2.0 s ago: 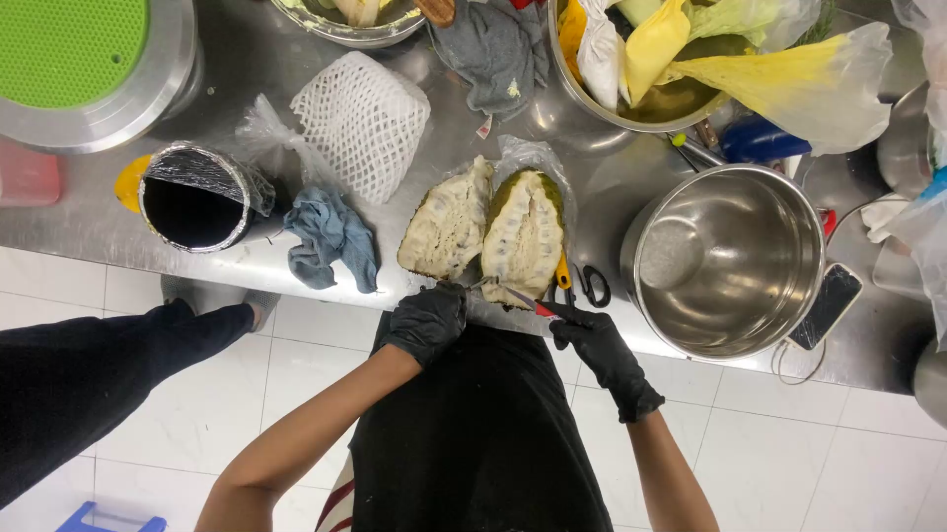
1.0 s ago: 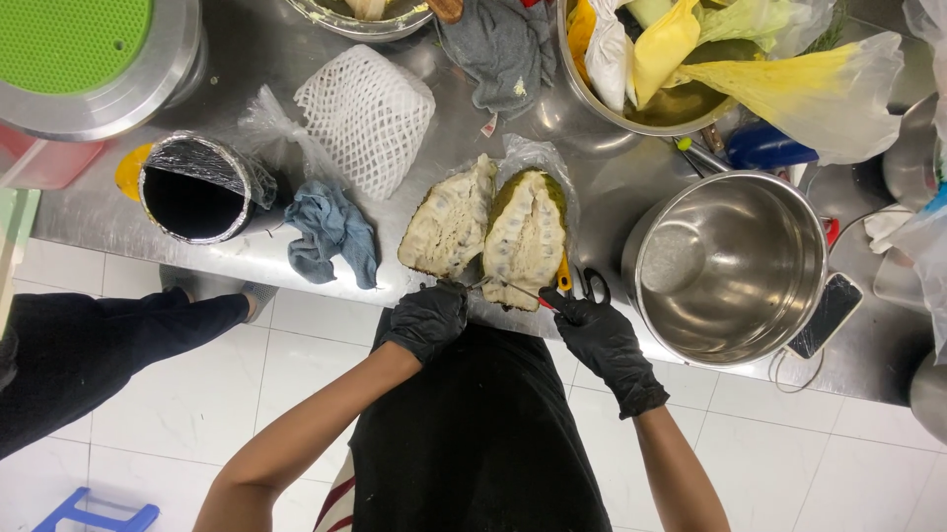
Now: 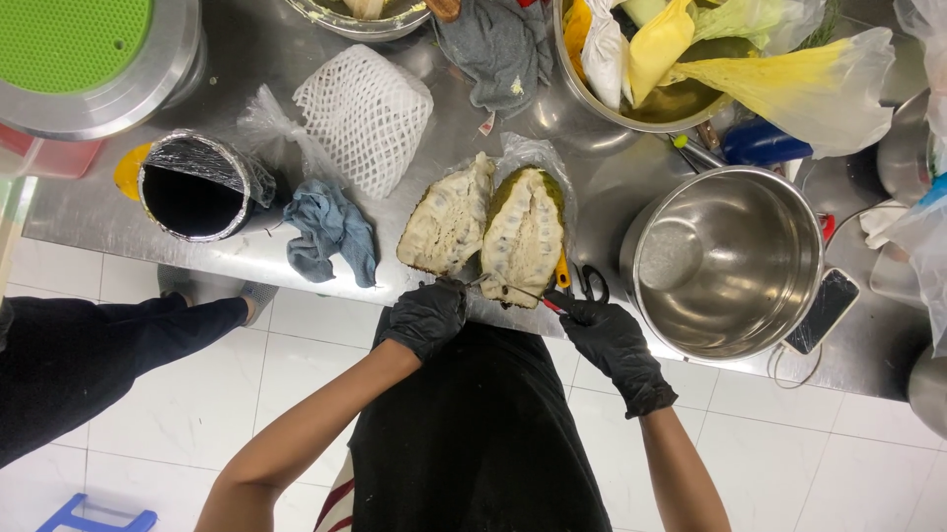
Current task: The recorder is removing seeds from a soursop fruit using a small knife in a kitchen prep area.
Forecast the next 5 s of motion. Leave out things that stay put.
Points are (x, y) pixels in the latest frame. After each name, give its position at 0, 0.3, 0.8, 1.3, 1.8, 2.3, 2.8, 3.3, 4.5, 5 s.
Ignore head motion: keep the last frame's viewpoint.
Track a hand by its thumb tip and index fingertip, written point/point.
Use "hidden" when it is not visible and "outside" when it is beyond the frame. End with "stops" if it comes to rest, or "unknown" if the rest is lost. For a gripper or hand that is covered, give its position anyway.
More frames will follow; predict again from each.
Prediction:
small red-handled knife: (543, 300) (548, 295) (552, 299) (542, 312) (545, 312) (543, 308) (523, 291) stops
right hand: (564, 323)/(567, 320) (570, 317)/(560, 301) (573, 320)/(579, 327) (561, 333)/(561, 321) (563, 336)/(553, 309) (561, 335)/(553, 307) (542, 320)/(530, 278) (537, 330)/(530, 285) (545, 333)/(535, 285) (542, 323)/(531, 289)

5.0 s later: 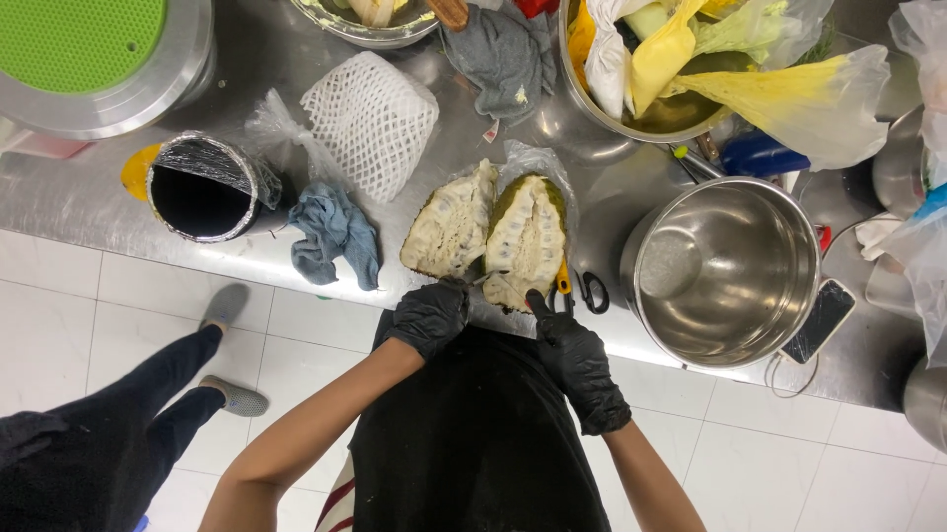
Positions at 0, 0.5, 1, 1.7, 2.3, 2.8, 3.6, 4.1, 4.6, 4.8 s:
small red-handled knife: (528, 301) (536, 303) (570, 299) (549, 301) (550, 290) (536, 297) (554, 291) (526, 300) stops
right hand: (544, 331)/(533, 296) (541, 350)/(545, 334) (569, 333)/(570, 332) (547, 356)/(554, 344) (549, 333)/(555, 284) (544, 334)/(545, 289) (556, 335)/(556, 319) (536, 341)/(534, 293) (540, 343)/(542, 294) (545, 338)/(543, 290)

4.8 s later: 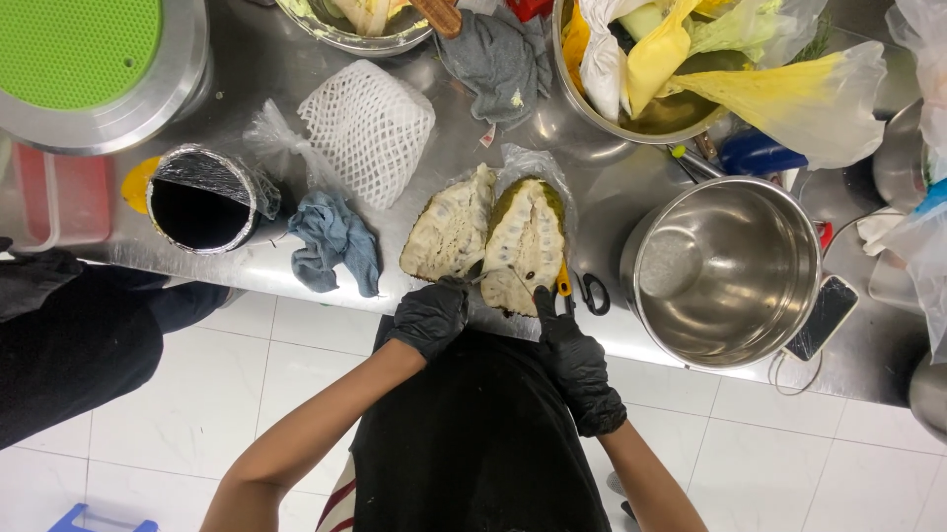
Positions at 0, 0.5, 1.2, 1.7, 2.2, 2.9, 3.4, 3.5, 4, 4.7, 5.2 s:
small red-handled knife: (533, 297) (547, 300) (534, 305) (531, 297) (528, 288) (548, 278) (551, 281) (547, 284) (536, 283) stops
left hand: (459, 302)/(457, 302) (458, 303)/(455, 304) (459, 300)/(455, 301) (458, 302)/(456, 301) (466, 286)/(463, 286) (463, 290)/(463, 286) (463, 290)/(463, 288) (464, 290)/(463, 289) (463, 289)/(461, 288) (462, 289)/(459, 282) (466, 284)/(465, 279)
right hand: (548, 337)/(544, 289) (542, 347)/(549, 326) (539, 350)/(543, 301) (534, 346)/(541, 293) (538, 332)/(541, 285) (555, 318)/(551, 280) (557, 322)/(554, 278) (557, 324)/(552, 278) (552, 321)/(543, 274) (545, 326)/(542, 283) (544, 321)/(540, 274)

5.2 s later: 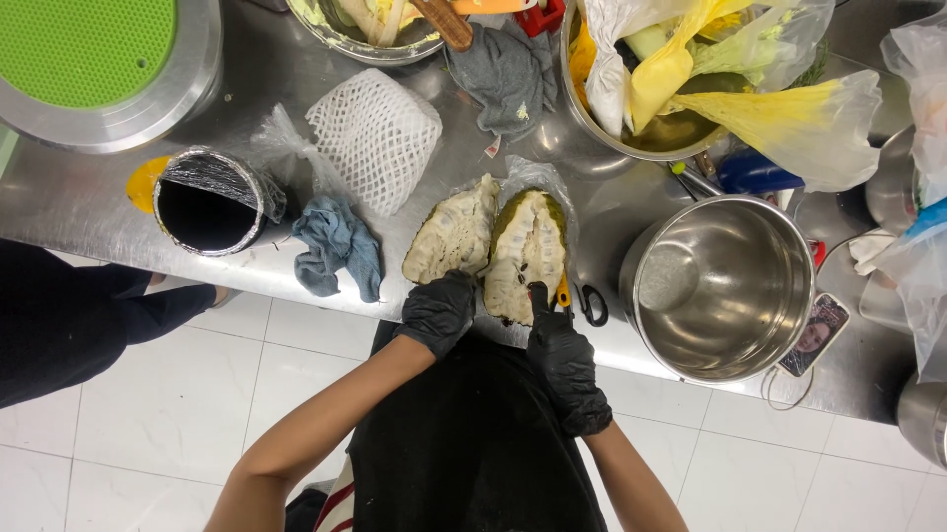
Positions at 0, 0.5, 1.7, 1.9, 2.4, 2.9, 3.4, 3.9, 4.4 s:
small red-handled knife: (531, 293) (529, 290) (534, 287) (555, 300) (548, 284) (538, 283) (528, 276) (536, 270) (545, 279)
left hand: (466, 293)/(465, 288) (472, 284)/(468, 282) (471, 282)/(467, 281) stops
right hand: (543, 331)/(540, 285) (544, 330)/(541, 279) (545, 324)/(541, 280) (560, 331)/(560, 291) (552, 319)/(556, 274) (547, 322)/(546, 273) (535, 320)/(535, 268) (545, 306)/(546, 263) (553, 313)/(551, 271)

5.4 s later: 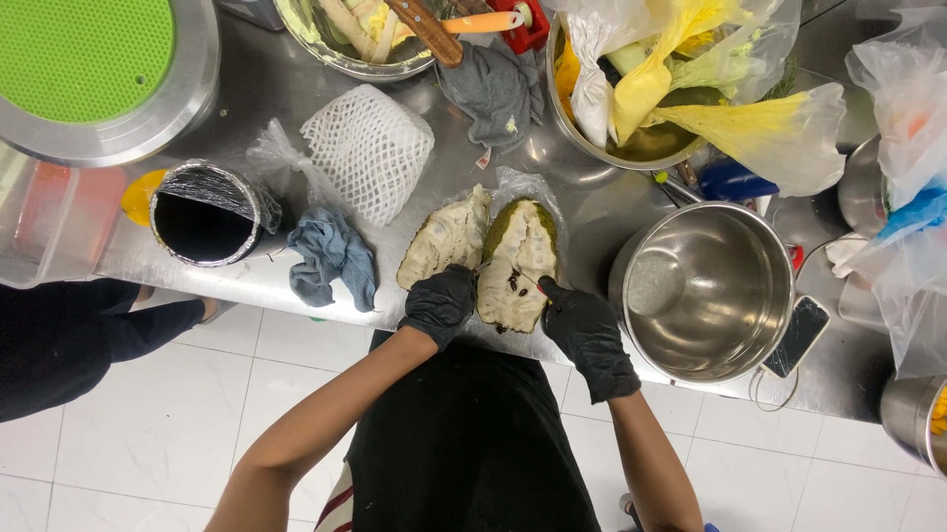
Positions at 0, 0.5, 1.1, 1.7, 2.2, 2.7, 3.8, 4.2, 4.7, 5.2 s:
small red-handled knife: (537, 284) (542, 287) (482, 289) (462, 281) (459, 281) (462, 283) (440, 274) (437, 272) (423, 264) (421, 265)
thin metal utensil: (485, 263) (484, 263) hidden hidden hidden hidden (451, 234) (449, 233) (430, 223) (427, 223)
dark soursop seeds: (515, 282) (515, 282) (515, 280) (521, 286) (527, 292) hidden hidden hidden (418, 315) (418, 315)
left hand: (467, 282)/(463, 281) (468, 281)/(462, 282) (491, 270)/(495, 278) (469, 268)/(476, 272) (469, 268)/(475, 273) (475, 268)/(474, 285) (443, 255)/(457, 259) (441, 256)/(455, 259) (425, 245)/(439, 248) (422, 246)/(438, 249)
right hand: (552, 309)/(542, 279) (550, 309)/(544, 276) (525, 296)/(523, 265) (521, 296)/(511, 285) (535, 295)/(527, 285) (506, 298)/(510, 272) (538, 294)/(529, 290) (538, 302)/(526, 298) (470, 291)/(463, 287) (565, 158)/(541, 147)

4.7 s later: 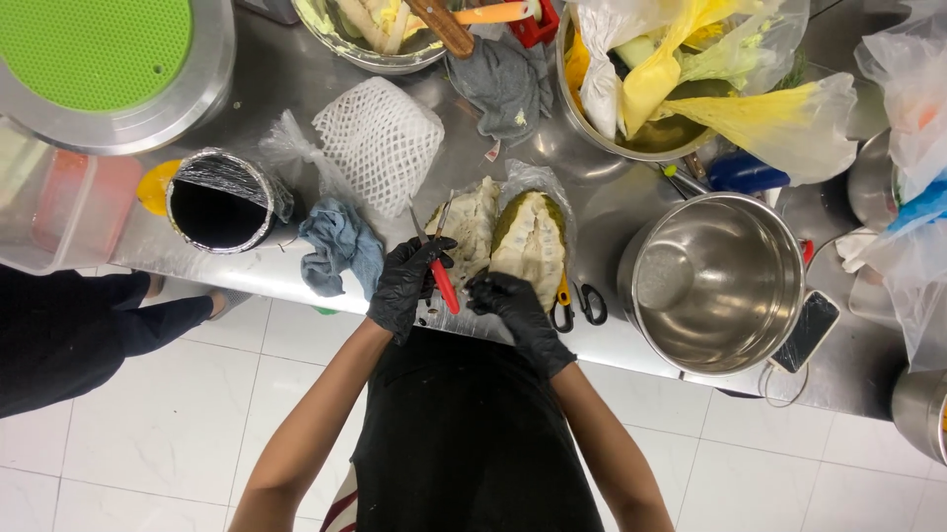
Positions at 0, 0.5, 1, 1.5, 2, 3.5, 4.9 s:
small red-handled knife: (434, 262) (432, 263) (448, 262) (459, 264) (438, 255) (551, 289) (528, 274)
thin metal utensil: (441, 222) (439, 222) (460, 220) (476, 224) (449, 216) (486, 253) (492, 247)
left hand: (436, 243)/(450, 246) (434, 244)/(449, 247) (451, 245)/(466, 249) (465, 248)/(480, 255) (441, 242)/(458, 243) (467, 264)/(462, 263) (474, 264)/(469, 261)
right hand: (480, 289)/(472, 286) (574, 158)/(550, 148) (564, 170)/(550, 162) (554, 183)/(543, 166) (542, 131)/(537, 108) (560, 321)/(563, 283) (527, 291)/(534, 268)

